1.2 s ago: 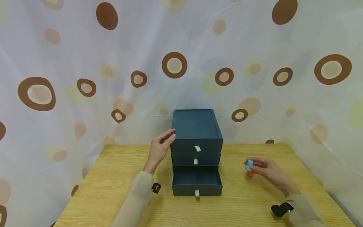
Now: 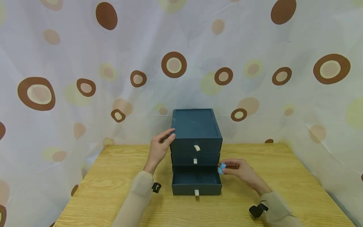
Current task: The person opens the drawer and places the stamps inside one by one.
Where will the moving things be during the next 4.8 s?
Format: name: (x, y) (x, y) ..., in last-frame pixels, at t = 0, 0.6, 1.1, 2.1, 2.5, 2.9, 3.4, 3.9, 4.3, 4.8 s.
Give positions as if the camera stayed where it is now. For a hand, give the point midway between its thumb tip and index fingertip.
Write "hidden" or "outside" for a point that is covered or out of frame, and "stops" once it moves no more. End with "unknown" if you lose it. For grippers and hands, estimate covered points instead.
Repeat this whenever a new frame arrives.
small blue stamp: (222, 168) (210, 169) (199, 172) (193, 173) (192, 174) (191, 175) (188, 177) stops
right hand: (224, 164) (212, 166) (202, 168) (195, 169) (195, 169) (194, 170) (194, 170) (200, 169) (209, 165) (222, 161)

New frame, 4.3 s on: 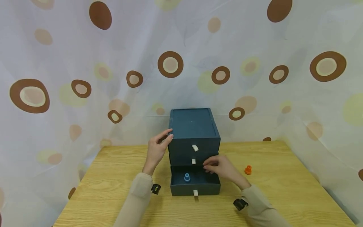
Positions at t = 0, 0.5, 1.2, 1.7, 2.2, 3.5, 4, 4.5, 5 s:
small orange stamp: (248, 170) (248, 170) (248, 170) (248, 170) (248, 171) (241, 164) (235, 163) (227, 164) (219, 165)
right hand: (207, 165) (221, 161) (241, 154) (251, 154) (250, 163) (242, 159) (236, 157) (229, 158) (221, 161)

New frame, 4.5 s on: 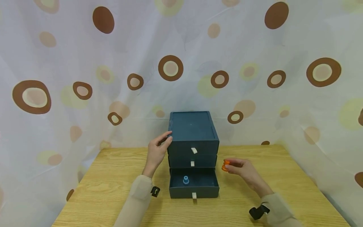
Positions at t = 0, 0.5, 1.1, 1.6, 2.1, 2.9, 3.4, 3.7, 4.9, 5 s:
small orange stamp: (226, 166) (217, 168) (209, 170) (205, 169) (200, 171) (199, 175) (199, 180) (200, 177) stops
right hand: (227, 161) (220, 163) (211, 166) (207, 166) (202, 169) (201, 173) (201, 172) (200, 173) (196, 193) (196, 195)

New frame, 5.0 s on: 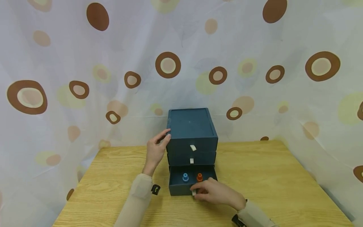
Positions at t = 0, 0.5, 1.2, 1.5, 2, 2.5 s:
dark teal drawer with white pull tab: (193, 183) (194, 183) (193, 177) (192, 175) (192, 172) (192, 170)
right hand: (196, 192) (196, 193) (194, 184) (194, 181) (194, 176) (194, 172)

